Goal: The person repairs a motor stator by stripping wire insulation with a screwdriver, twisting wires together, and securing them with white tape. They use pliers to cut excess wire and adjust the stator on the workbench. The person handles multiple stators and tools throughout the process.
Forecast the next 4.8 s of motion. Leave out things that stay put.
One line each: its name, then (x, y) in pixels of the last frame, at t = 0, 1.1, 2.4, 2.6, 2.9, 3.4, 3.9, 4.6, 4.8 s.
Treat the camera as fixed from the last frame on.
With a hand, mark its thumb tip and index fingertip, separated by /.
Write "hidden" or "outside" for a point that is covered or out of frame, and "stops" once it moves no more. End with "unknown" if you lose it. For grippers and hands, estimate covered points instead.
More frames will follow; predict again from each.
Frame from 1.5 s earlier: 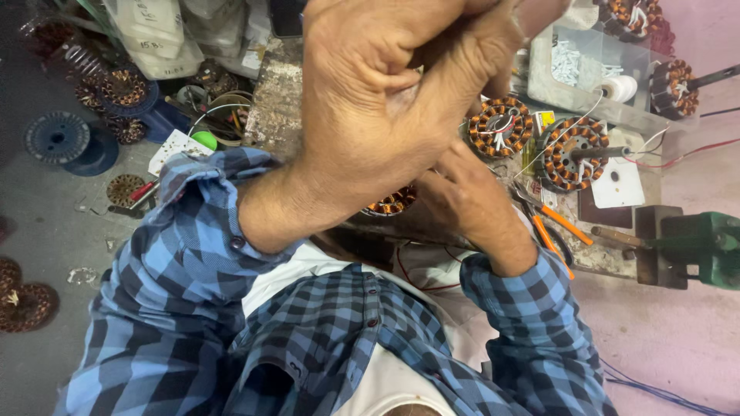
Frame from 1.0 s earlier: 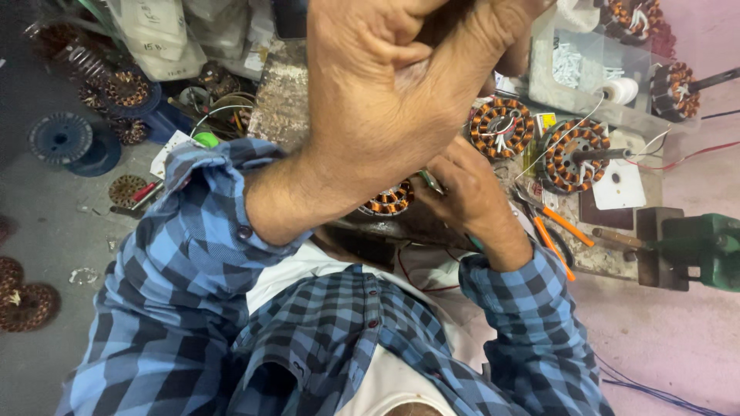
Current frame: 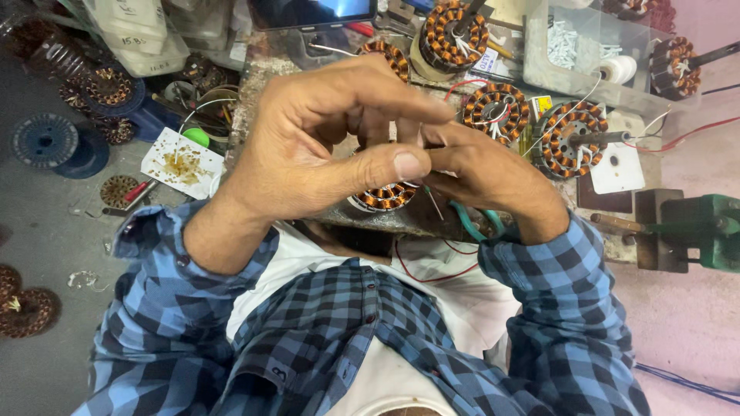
left hand: (414, 168)/(427, 114) (397, 161)/(399, 150) (404, 166)/(431, 128) (394, 165)/(428, 121) (388, 161)/(430, 123) (389, 170)/(425, 133) (390, 157)/(392, 110) (390, 161)/(384, 150) (382, 166)/(388, 153)
right hand: (424, 186)/(412, 164) (415, 193)/(413, 172) (415, 175)/(416, 141) (415, 180)/(410, 156) (420, 179)/(413, 141) (399, 185)/(414, 143) (404, 189)/(415, 147) (408, 187)/(407, 174) (410, 192)/(409, 175)

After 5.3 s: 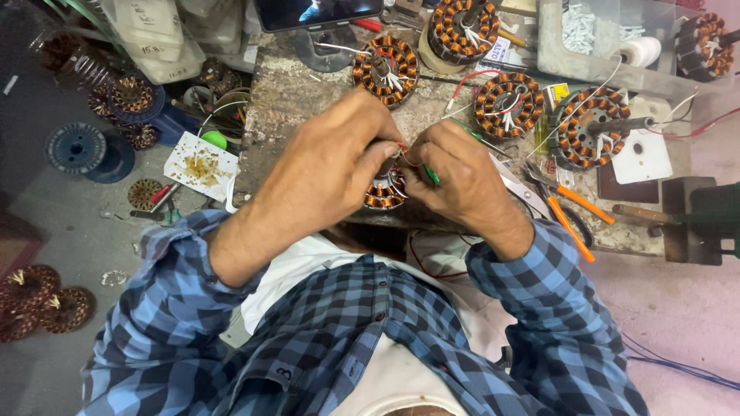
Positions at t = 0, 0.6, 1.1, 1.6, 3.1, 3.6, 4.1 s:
red, white and black lead wires: (400, 157) (401, 153) (396, 153) (389, 136) (397, 146) (396, 143) (392, 139)
left hand: (393, 149)/(390, 136) (401, 155)/(395, 136) (389, 135)/(382, 126) (384, 146)/(395, 123) (390, 145)/(385, 132) (389, 148)/(387, 131) (393, 142)/(387, 131)
right hand: (409, 174)/(415, 160) (407, 182)/(403, 164) (401, 178)/(411, 143) (434, 142)/(450, 133) (409, 191)/(413, 160) (401, 191)/(404, 175) (396, 194)/(402, 177)

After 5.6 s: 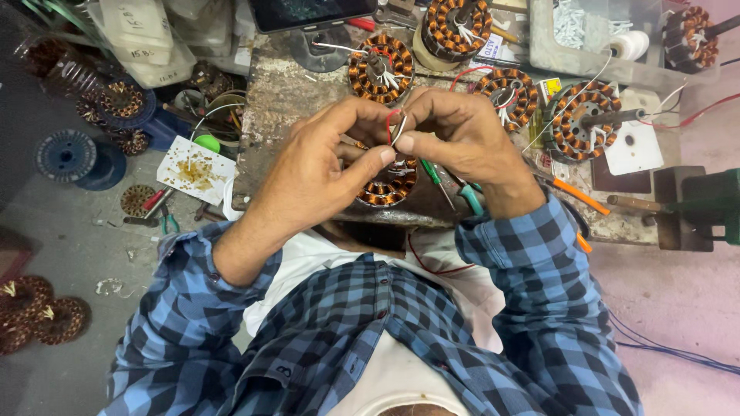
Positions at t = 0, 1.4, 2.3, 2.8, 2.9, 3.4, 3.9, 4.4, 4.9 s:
red, white and black lead wires: (395, 125) (402, 128) (397, 123) (397, 118) (396, 119) (399, 120) (406, 117) (407, 115) (396, 112)
left hand: (390, 151)/(392, 116) (396, 152)/(385, 139) (385, 143)/(377, 129) (383, 138)/(375, 127) (383, 138)/(375, 126) (383, 134)/(377, 120) (393, 135)/(382, 121) (395, 130)/(383, 120) (384, 122)/(372, 112)
right hand: (401, 142)/(402, 136) (412, 175)/(412, 158) (399, 178)/(407, 165) (392, 180)/(396, 158) (390, 174)/(396, 156) (400, 185)/(398, 164) (393, 175)/(404, 162) (393, 174)/(405, 160) (387, 170)/(396, 155)

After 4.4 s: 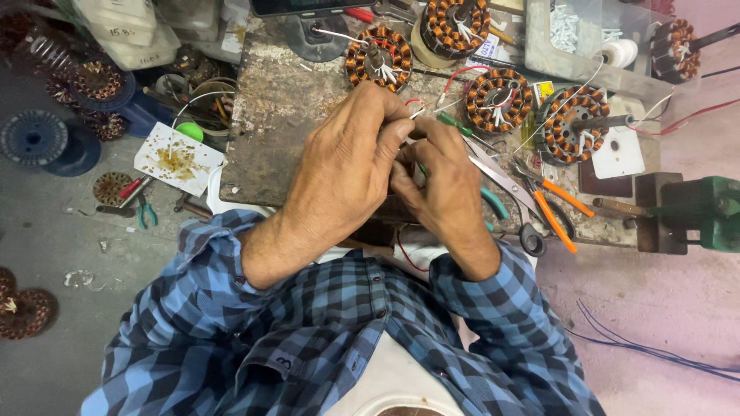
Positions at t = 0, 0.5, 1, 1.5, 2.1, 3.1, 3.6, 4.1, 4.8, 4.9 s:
red, white and black lead wires: (415, 111) (405, 107) (400, 102) (412, 104) (416, 112) (423, 126) (430, 127) (430, 129) (423, 126) (423, 124)
left hand: (407, 125)/(395, 114) (397, 116)/(385, 106) (393, 108)/(377, 105) (401, 114)/(397, 101) (405, 124)/(410, 108) (408, 128)/(408, 116) (406, 131)/(408, 124) (410, 129)/(406, 124) (405, 120)/(399, 111) (407, 117)/(398, 110)
right hand: (396, 169)/(408, 156) (391, 165)/(401, 150) (414, 167)/(417, 151) (410, 171)/(413, 162) (408, 171)/(418, 166) (410, 167)/(415, 154) (409, 167)/(414, 152) (407, 168)/(411, 154) (401, 170)/(407, 154) (405, 180)/(401, 158)

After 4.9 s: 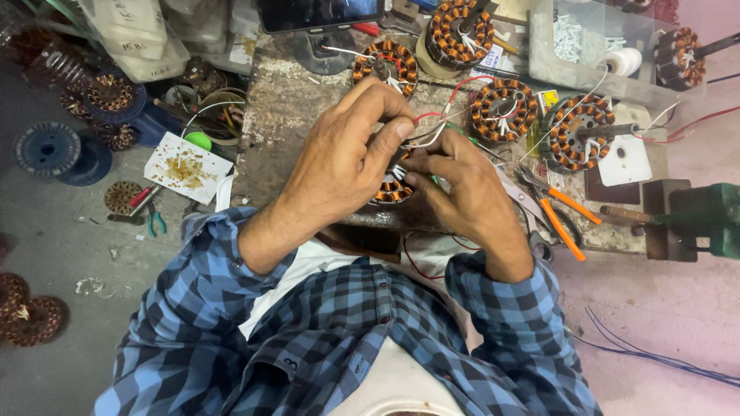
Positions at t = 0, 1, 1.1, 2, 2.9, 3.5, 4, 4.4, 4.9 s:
copper-wound stator with steel shaft: (386, 174) (391, 176) (388, 176) (384, 174) (381, 179) (401, 172) stops
red, white and black lead wires: (427, 131) (430, 137) (429, 136) (428, 132) (426, 122) (442, 140) (435, 132) (437, 138) (433, 137)
left hand: (411, 124)/(402, 117) (394, 180)/(419, 119) (392, 182)/(419, 119) (396, 175)/(406, 127) (421, 136)/(412, 125) (434, 153)/(428, 138) (427, 146)/(420, 130) (438, 149)/(424, 139) (429, 145)/(414, 140)
right hand: (410, 185)/(406, 164) (419, 180)/(416, 164) (417, 181)/(416, 165) (411, 180)/(410, 163) (400, 180)/(413, 166) (451, 142)/(447, 125) (442, 148)/(437, 134) (445, 136)/(445, 126) (441, 132)/(437, 125)

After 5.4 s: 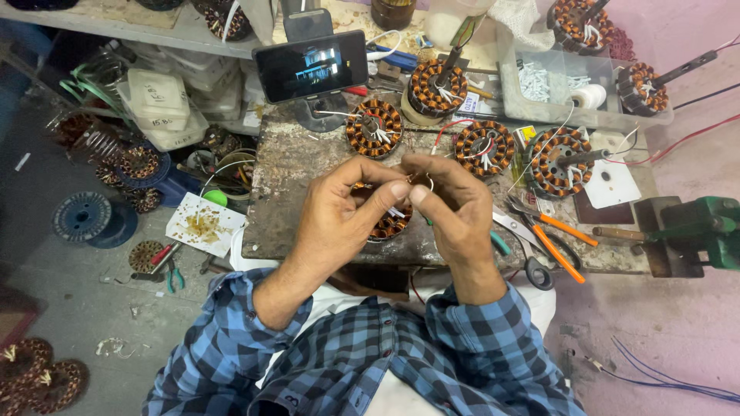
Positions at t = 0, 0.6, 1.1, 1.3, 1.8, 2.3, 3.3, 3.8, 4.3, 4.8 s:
red, white and black lead wires: (421, 180) (426, 180) (422, 193) (421, 186) (407, 189) (403, 166) (402, 154) (399, 167) (396, 179) (407, 173)
left hand: (402, 187)/(401, 182) (411, 195)/(400, 193) (410, 192)/(398, 172) (406, 190)/(404, 162) (373, 161)/(364, 128) (405, 182)/(404, 169) (398, 165)/(402, 151) (392, 156)/(399, 142) (356, 173)/(344, 132) (386, 258)/(338, 190)
right hand: (416, 191)/(412, 159) (445, 145)/(446, 142) (474, 114)/(476, 110) (456, 110)/(455, 92) (429, 158)/(423, 141) (387, 216)/(397, 195) (389, 214)/(395, 204) (387, 218)/(394, 208) (387, 217)/(394, 210) (423, 216)/(422, 190)

